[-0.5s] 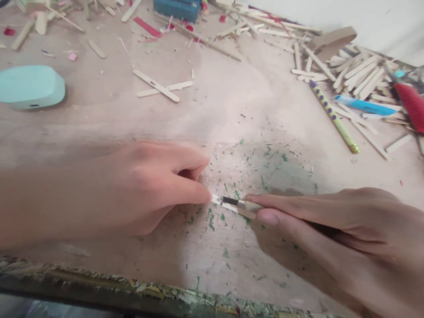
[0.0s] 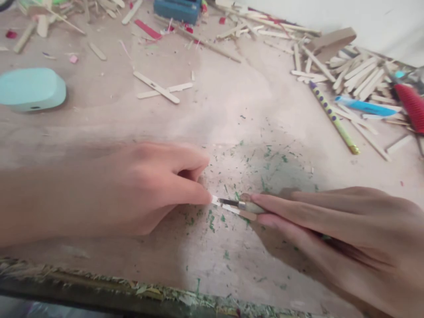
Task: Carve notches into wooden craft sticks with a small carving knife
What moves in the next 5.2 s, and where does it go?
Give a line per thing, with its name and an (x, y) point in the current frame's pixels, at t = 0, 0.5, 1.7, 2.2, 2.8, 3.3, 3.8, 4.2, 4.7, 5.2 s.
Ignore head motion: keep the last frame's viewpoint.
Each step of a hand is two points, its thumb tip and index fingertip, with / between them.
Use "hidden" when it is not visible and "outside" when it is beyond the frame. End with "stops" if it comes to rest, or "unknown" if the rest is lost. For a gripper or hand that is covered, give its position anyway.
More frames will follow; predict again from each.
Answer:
small carving knife: (249, 207) (255, 205) hidden (252, 211) (249, 209) (248, 211) (263, 196) (258, 199) (252, 199) (251, 198)
notched wooden craft stick: (229, 208) (226, 206) (226, 211) (228, 211) (227, 211) (225, 210) (230, 196) (227, 195) (223, 193) (223, 193)
left hand: (184, 188)/(196, 207) (177, 181)/(197, 211) (177, 180)/(200, 210) (181, 181)/(197, 211) (180, 181)/(201, 210) (179, 183)/(203, 211) (181, 179)/(207, 200) (180, 178)/(208, 199) (184, 176)/(193, 202) (185, 174)/(198, 202)
right hand: (268, 216)/(240, 206) (261, 202)/(247, 221) unknown

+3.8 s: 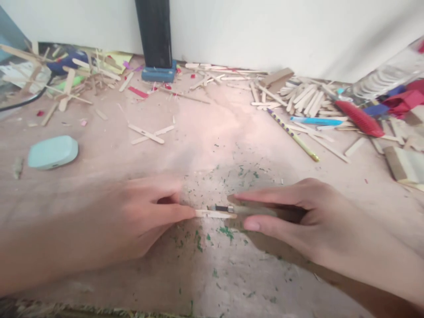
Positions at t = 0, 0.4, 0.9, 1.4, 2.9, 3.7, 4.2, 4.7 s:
small carving knife: (240, 210) (234, 214) (230, 214) (229, 214) (232, 215) (226, 217) (230, 212) hidden
notched wooden craft stick: (212, 214) (210, 213) (207, 212) (207, 212) (207, 208) (207, 203) stops
left hand: (169, 205)/(194, 221) (169, 204)/(194, 219) (173, 201)/(183, 224) (173, 199)/(187, 223) (191, 272)/(204, 259) (170, 293)/(177, 278) (186, 299)/(201, 272) (176, 299)/(186, 274)
right hand: (236, 213)/(227, 208) (239, 216)/(222, 218) (237, 220)/(216, 213) (239, 218)/(214, 216) (243, 243)/(221, 219) (236, 228)/(224, 231) (242, 218)/(218, 218) unknown

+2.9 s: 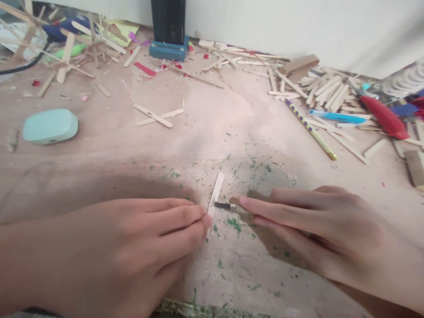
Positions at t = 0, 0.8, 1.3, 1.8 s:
left hand: (195, 263)/(208, 250) (171, 279)/(178, 266) (187, 287)/(204, 262) (176, 285)/(188, 263)
right hand: (252, 238)/(229, 212) (249, 223)/(232, 225) (255, 213)/(228, 211) unknown

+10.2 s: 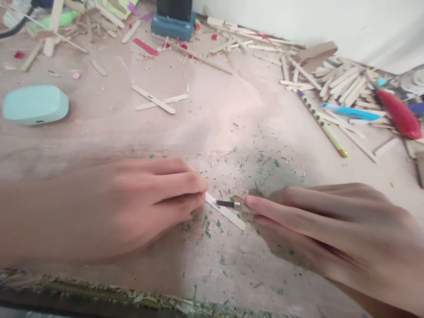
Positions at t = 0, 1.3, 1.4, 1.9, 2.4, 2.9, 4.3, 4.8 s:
left hand: (183, 207)/(198, 204) (191, 204)/(187, 211) (190, 204)/(184, 214) (184, 197)/(184, 214) (188, 198)/(186, 213) (183, 195)/(189, 215) (181, 192)/(189, 212) (180, 193)/(186, 214)
right hand: (268, 220)/(243, 208) (266, 221)/(244, 205) (258, 242)/(242, 213) (258, 256)/(241, 213) (260, 217)/(238, 202) (259, 214)/(234, 206) (259, 211)/(234, 202) (250, 211)/(231, 208)

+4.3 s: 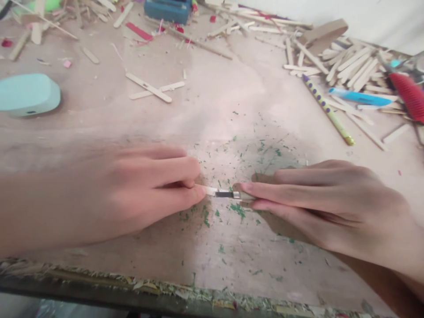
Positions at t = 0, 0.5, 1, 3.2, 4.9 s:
small carving knife: (245, 196) (245, 196) hidden (246, 193) (263, 183)
left hand: (178, 182)/(188, 203) (178, 182)/(186, 204) (183, 187)/(183, 205) (175, 185)/(187, 205) (192, 191)/(189, 212)
right hand: (260, 201)/(233, 192) (250, 200)/(231, 198) unknown

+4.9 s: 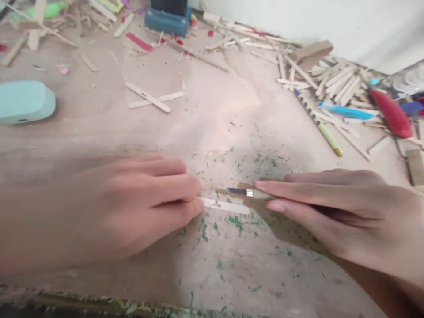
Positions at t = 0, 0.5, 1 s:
small carving knife: (260, 194) (255, 202) (253, 198)
right hand: (268, 200)/(248, 189) (270, 209)/(242, 203) (266, 202)/(242, 194)

